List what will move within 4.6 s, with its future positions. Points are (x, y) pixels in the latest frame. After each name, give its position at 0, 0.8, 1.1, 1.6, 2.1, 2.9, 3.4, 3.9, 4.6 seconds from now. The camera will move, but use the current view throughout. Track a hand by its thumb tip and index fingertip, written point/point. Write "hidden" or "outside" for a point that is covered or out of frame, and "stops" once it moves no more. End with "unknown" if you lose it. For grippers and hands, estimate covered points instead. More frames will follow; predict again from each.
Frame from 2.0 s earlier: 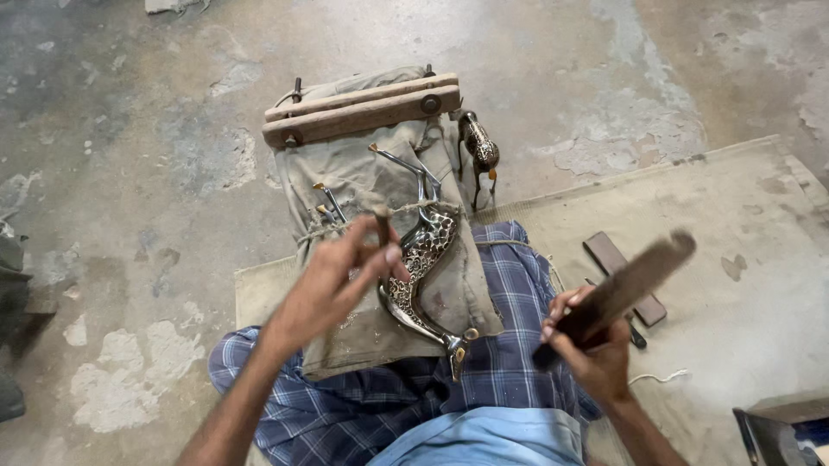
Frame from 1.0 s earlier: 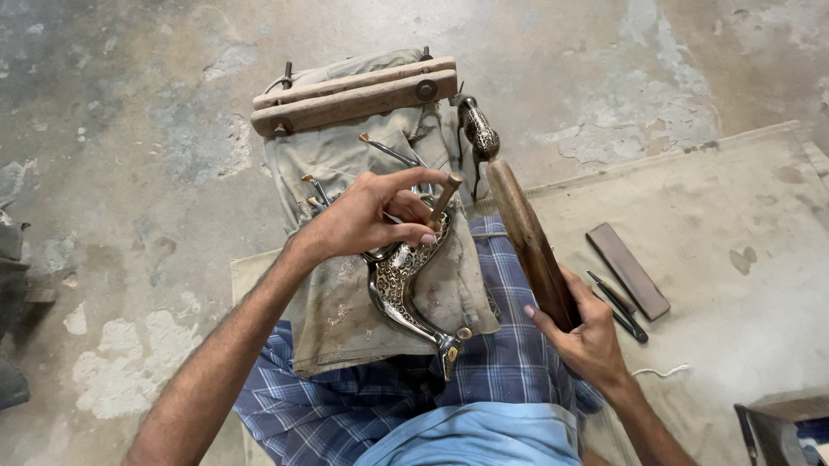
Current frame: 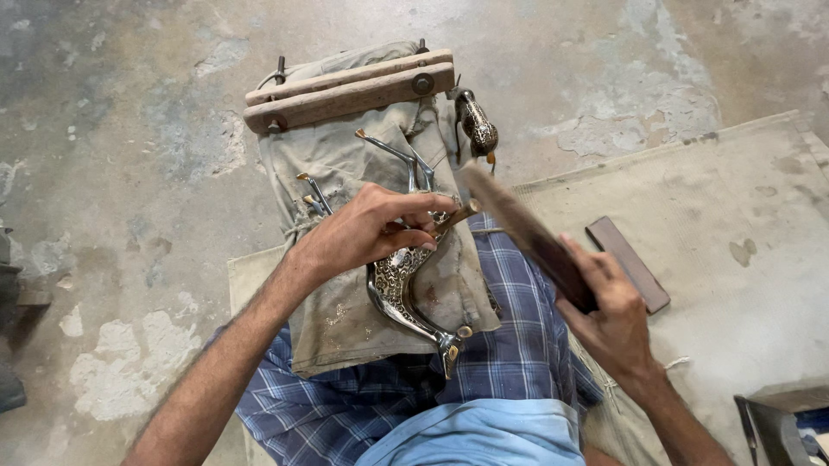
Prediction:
wooden mallet stick: (534, 242) (568, 241) (551, 248) (569, 251) (594, 256) (553, 254) (535, 277) (524, 260) (547, 265)
small metal chisel: (455, 217) (454, 220) (455, 223) (455, 226) stops
left hand: (433, 245)/(459, 207) (429, 247)/(459, 209) (430, 248)/(459, 211) (429, 248)/(460, 216) (425, 249)/(460, 224) (432, 247)/(468, 218) (437, 245)/(469, 222) (439, 248)/(468, 214) (436, 248)/(468, 214)
right hand: (557, 296)/(568, 240) (579, 298)/(600, 233) (582, 303)/(594, 241) (580, 303)/(610, 243) (572, 304)/(619, 247) (552, 313)/(578, 259) (543, 339)/(556, 291) (546, 322)/(550, 260) (563, 324)/(580, 265)

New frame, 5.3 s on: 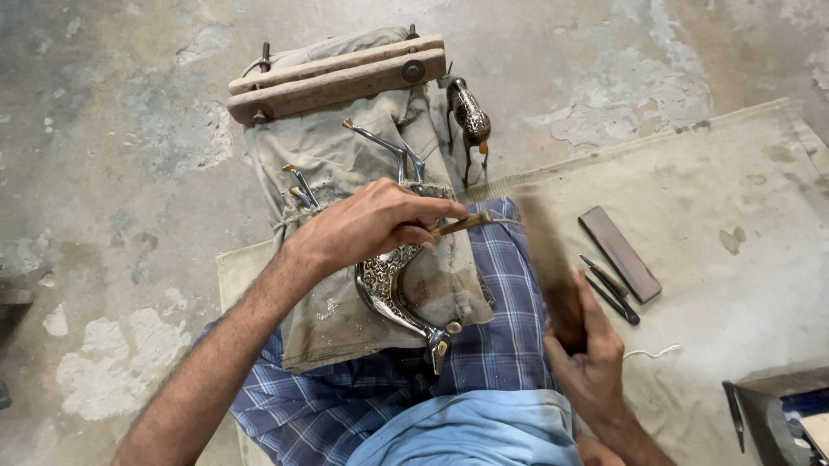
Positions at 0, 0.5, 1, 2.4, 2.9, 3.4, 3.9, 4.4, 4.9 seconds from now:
wooden mallet stick: (551, 272) (573, 281) (575, 285) (599, 283) (612, 295) (567, 265) (586, 256) (540, 270) (537, 269)
right hand: (550, 329)/(580, 272) (546, 330)/(587, 277) (542, 334)/(588, 281) (529, 322)/(569, 293) (529, 329)/(570, 296) (524, 325)/(547, 280) (531, 312)/(563, 276) (526, 328)/(550, 298) (523, 330)/(546, 297)

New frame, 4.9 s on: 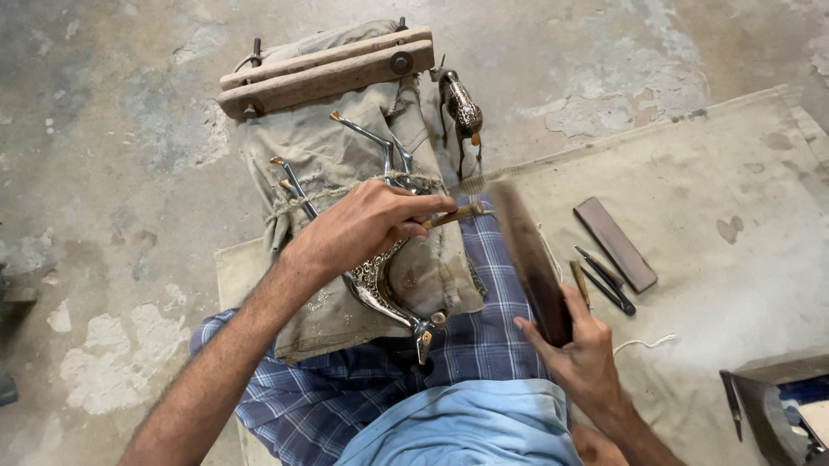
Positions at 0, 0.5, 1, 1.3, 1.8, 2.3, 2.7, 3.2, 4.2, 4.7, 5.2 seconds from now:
wooden mallet stick: (531, 265) (551, 269) (568, 270) (560, 273) (523, 275) (522, 266) (595, 236) (605, 255) (529, 241) stops
right hand: (518, 327)/(541, 293) (524, 319)/(551, 300) (525, 318)/(556, 291) (516, 330)/(545, 305) (504, 338)/(528, 314) (511, 327)/(533, 295) (532, 296)/(563, 263) (540, 302)/(576, 269) (541, 294)/(561, 246) stops

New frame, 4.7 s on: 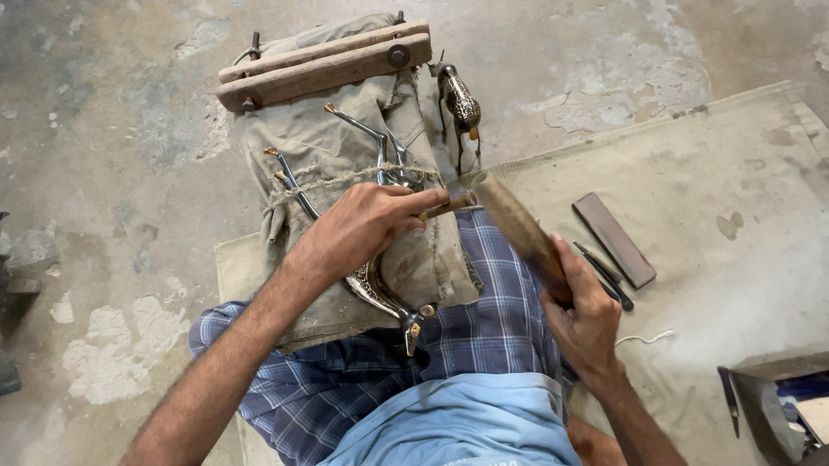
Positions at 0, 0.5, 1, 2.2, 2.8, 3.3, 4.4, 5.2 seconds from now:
wooden mallet stick: (526, 242) (529, 241) (550, 250) (564, 256) (530, 250) (564, 245) (610, 255) (558, 222)
right hand: (544, 292)/(559, 241) (545, 291)/(564, 241) (548, 291)/(576, 240) (537, 294)/(573, 246) (539, 309)/(555, 244) (550, 287)/(590, 237) (519, 298)/(527, 287) (543, 274)/(581, 221)

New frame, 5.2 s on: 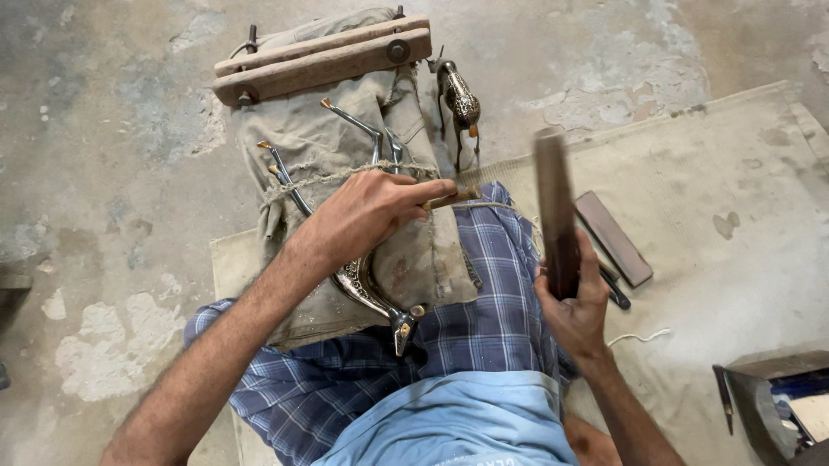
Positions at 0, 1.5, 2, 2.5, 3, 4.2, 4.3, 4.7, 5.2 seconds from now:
wooden mallet stick: (557, 220) (529, 240) (533, 243) (543, 247) (563, 252) (602, 233) (526, 236) (531, 243) (533, 229)
left hand: (417, 213)/(451, 186) (410, 212)/(454, 193) (414, 210)/(453, 199) (416, 215)/(455, 198) (416, 215)/(457, 200) (423, 213)/(452, 185) (415, 211)/(449, 185) (434, 209)/(457, 176) (424, 215)/(447, 189)
right hand: (542, 271)/(580, 219) (540, 294)/(559, 242) (537, 292)/(560, 244) (543, 290)/(569, 241) (537, 287)/(573, 244) (544, 275)/(571, 244) (537, 291)/(551, 248) (535, 299)/(550, 252) (536, 280)/(557, 232)

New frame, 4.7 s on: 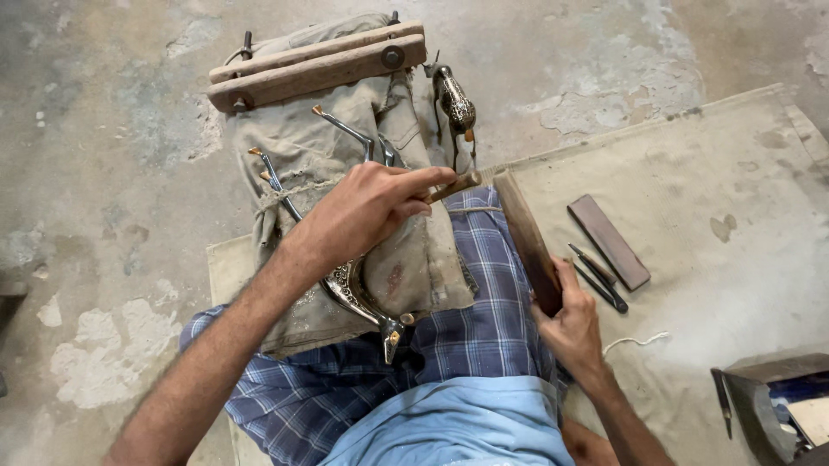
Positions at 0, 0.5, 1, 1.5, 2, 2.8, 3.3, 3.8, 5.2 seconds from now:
wooden mallet stick: (528, 243) (530, 229) (536, 227) (563, 233) (570, 234) (522, 237) (539, 241) (520, 230) (560, 213)
left hand: (430, 210)/(452, 177) (420, 216)/(442, 190) (420, 213)/(443, 186) (417, 214)/(441, 187) (417, 216)/(445, 192) (413, 212)/(446, 193) (415, 208)/(452, 191) (421, 208)/(443, 175) (419, 205)/(445, 170)
right hand: (533, 299)/(547, 252) (533, 280)/(553, 232) (549, 273)/(571, 226) (547, 275)/(586, 227) (540, 278)/(588, 231) (536, 293)/(553, 242) (537, 290)/(565, 238) (547, 290)/(551, 227) (542, 272)/(572, 218)

